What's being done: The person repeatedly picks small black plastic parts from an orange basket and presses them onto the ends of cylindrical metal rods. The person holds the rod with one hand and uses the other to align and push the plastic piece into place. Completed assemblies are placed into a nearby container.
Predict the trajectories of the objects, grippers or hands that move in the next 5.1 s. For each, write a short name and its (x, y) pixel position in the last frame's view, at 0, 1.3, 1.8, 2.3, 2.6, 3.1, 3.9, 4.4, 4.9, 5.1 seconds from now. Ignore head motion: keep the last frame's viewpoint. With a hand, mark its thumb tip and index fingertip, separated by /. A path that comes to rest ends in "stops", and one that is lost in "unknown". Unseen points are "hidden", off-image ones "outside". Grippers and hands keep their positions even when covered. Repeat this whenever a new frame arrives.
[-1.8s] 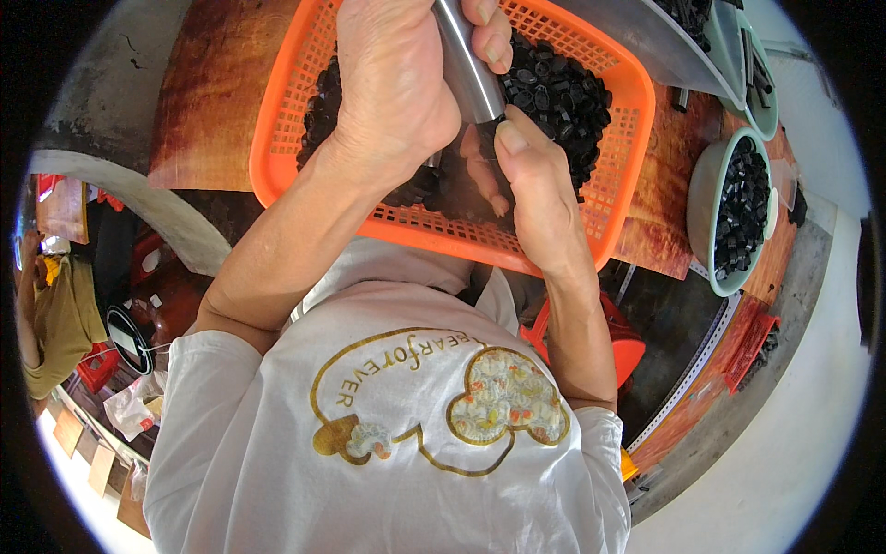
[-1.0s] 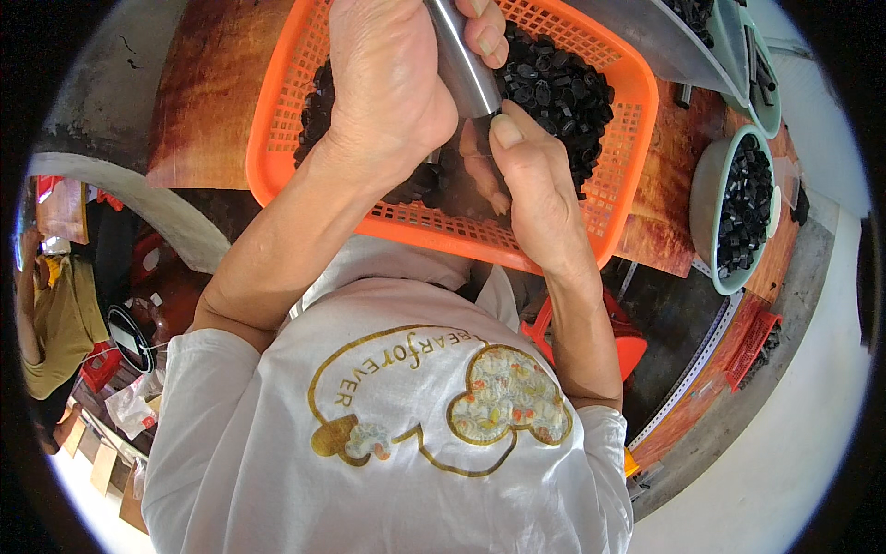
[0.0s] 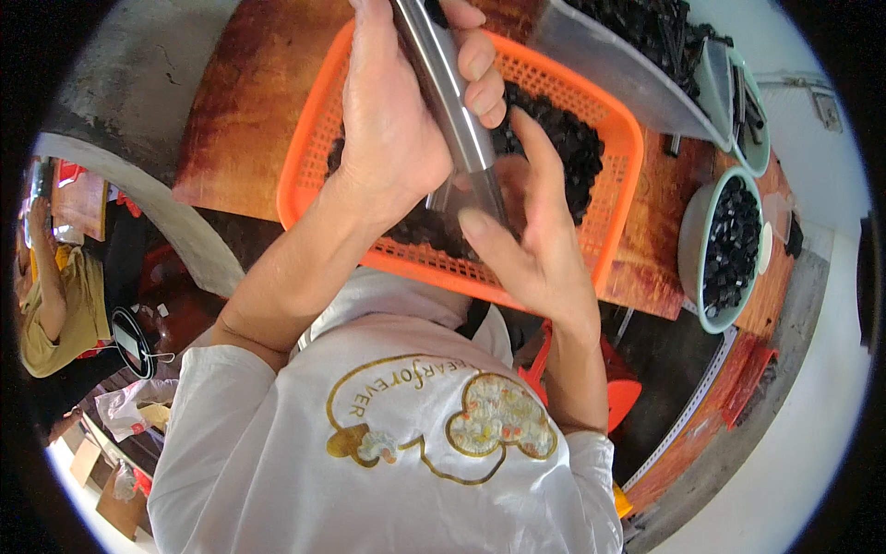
silver metal tube with oval hole: (436, 66) (455, 84) (462, 89) (472, 112) (452, 98) (457, 101) (460, 100) (461, 100) (467, 92) (472, 92)
black threaded plastic insert: (480, 188) (493, 214) (487, 208) (497, 227) (476, 222) (480, 222) (482, 225) (507, 220) (504, 215) (494, 220)
left hand: outside/(468, 2) outside/(485, 26) (386, 2)/(484, 46) (397, 26)/(501, 68) (358, 3)/(474, 50) (381, 11)/(489, 66) (380, 15)/(479, 55) (358, 17)/(474, 79) (384, 7)/(490, 68) (394, 3)/(494, 67)
right hand: (468, 217)/(517, 119) (491, 234)/(486, 181) (462, 217)/(487, 203) (451, 216)/(486, 179) (448, 264)/(540, 150) (441, 262)/(546, 159) (453, 252)/(536, 161) (472, 210)/(526, 149) (465, 204)/(532, 138) (451, 236)/(529, 143)

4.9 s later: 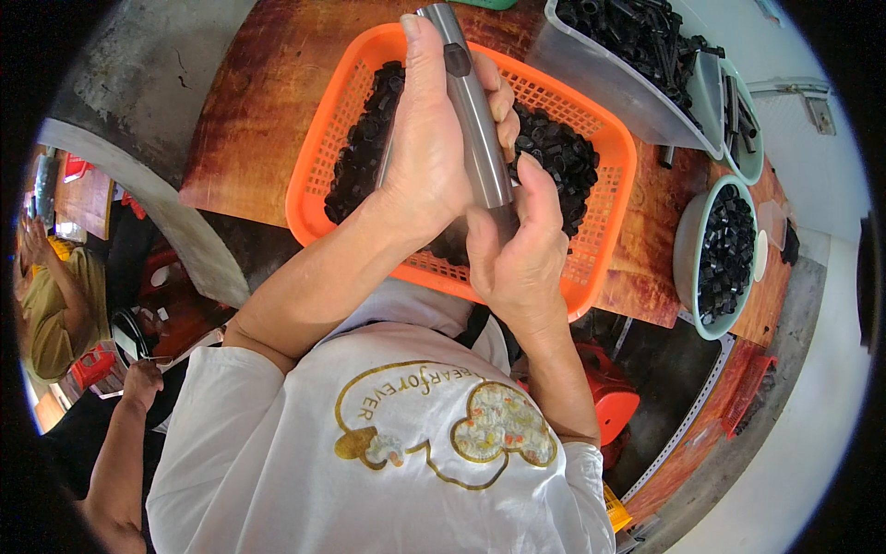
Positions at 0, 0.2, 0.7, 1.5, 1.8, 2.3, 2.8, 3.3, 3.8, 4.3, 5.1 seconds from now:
silver metal tube with oval hole: (469, 105) (473, 105) (464, 104) (476, 105) (479, 107) (466, 99) (469, 100) (463, 88) (472, 98) stops
black threaded plastic insert: (503, 222) (494, 227) (488, 220) (493, 221) (497, 216) (493, 214) (501, 209) (494, 197) (490, 207) (487, 218) (488, 217)
left hand: (394, 23)/(490, 83) (403, 20)/(494, 82) (397, 22)/(497, 55) (407, 21)/(504, 62) (400, 22)/(504, 72) (382, 21)/(486, 61) (396, 19)/(496, 55) (403, 24)/(479, 41) (417, 29)/(502, 61) (413, 26)/(497, 68) (419, 27)/(511, 68)
right hand: (465, 211)/(530, 149) (452, 243)/(527, 154) (489, 217)/(488, 175) (469, 221)/(476, 200) (487, 216)/(468, 228) (513, 205)/(464, 200) (465, 208)/(501, 173) (501, 227)/(499, 187) (480, 207)/(473, 206) (498, 217)/(458, 212) (460, 220)/(473, 212)

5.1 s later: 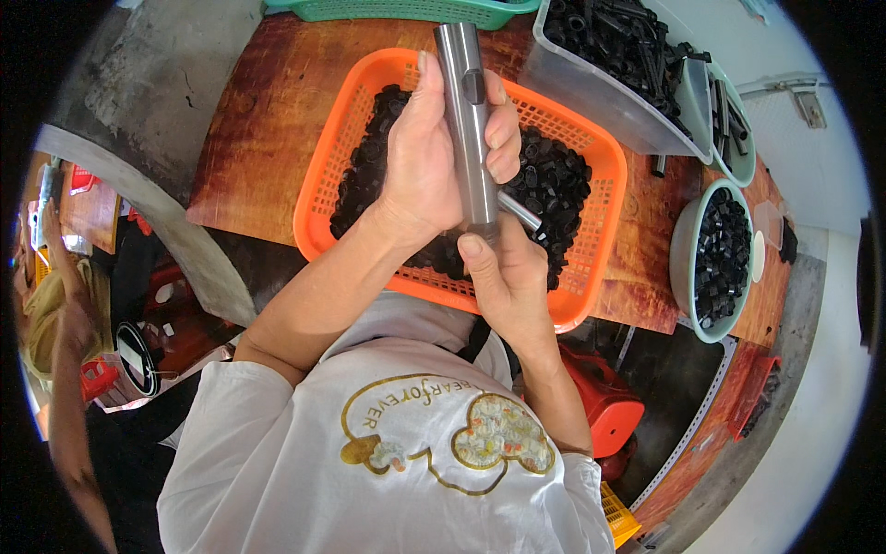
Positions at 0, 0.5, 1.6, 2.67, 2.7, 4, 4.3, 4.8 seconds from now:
silver metal tube with oval hole: (469, 125) (473, 142) (469, 134) (477, 115) (481, 115) (471, 141) (464, 130) (470, 135)
black threaded plastic insert: (485, 233) hidden (478, 240) (514, 203) (517, 200) (492, 215) (494, 208) (502, 210)
left hand: (416, 55)/(501, 91) (431, 58)/(521, 115) (417, 62)/(503, 104) (418, 54)/(488, 70) (421, 50)/(490, 71) (453, 53)/(457, 76) (441, 50)/(453, 84) (432, 56)/(457, 92)
right hand: (458, 236)/(471, 228) (462, 242)/(452, 240) (439, 249)/(496, 214) (478, 210)/(526, 178) (484, 207)/(530, 176) (470, 228)/(520, 178) (453, 223)/(508, 200) (472, 223)/(518, 206)

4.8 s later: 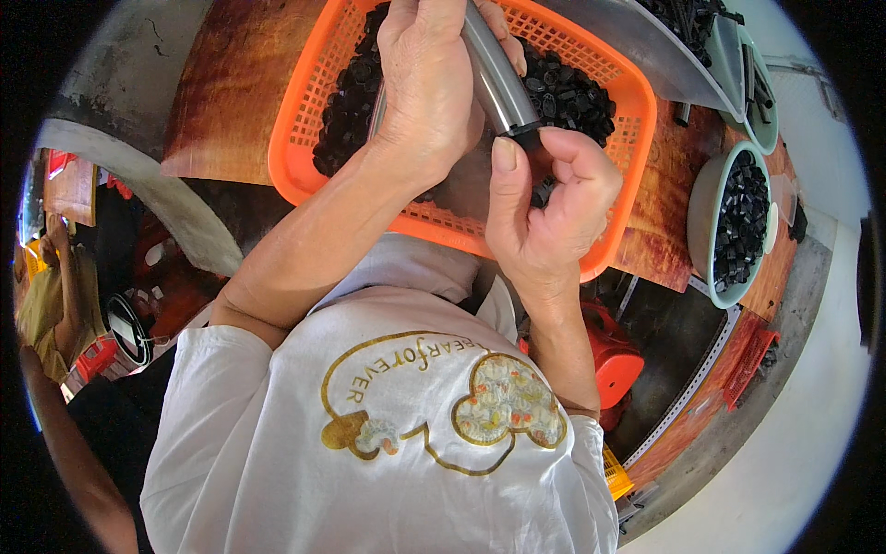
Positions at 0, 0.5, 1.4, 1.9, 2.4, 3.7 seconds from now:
silver metal tube with oval hole: (485, 46) (486, 52) (504, 60) (513, 62) (512, 60) (615, 70)
black threaded plastic insert: (523, 136) (523, 146) (497, 170) (504, 168) (501, 163) (494, 73)
left hand: outside outside outside outside/(515, 36) outside/(522, 45) outside/(582, 38)
right hand: (484, 150)/(543, 132) (492, 161)/(544, 145) (459, 210)/(537, 54) (465, 204)/(543, 64) (454, 196)/(541, 59) (713, 81)/(702, 54)

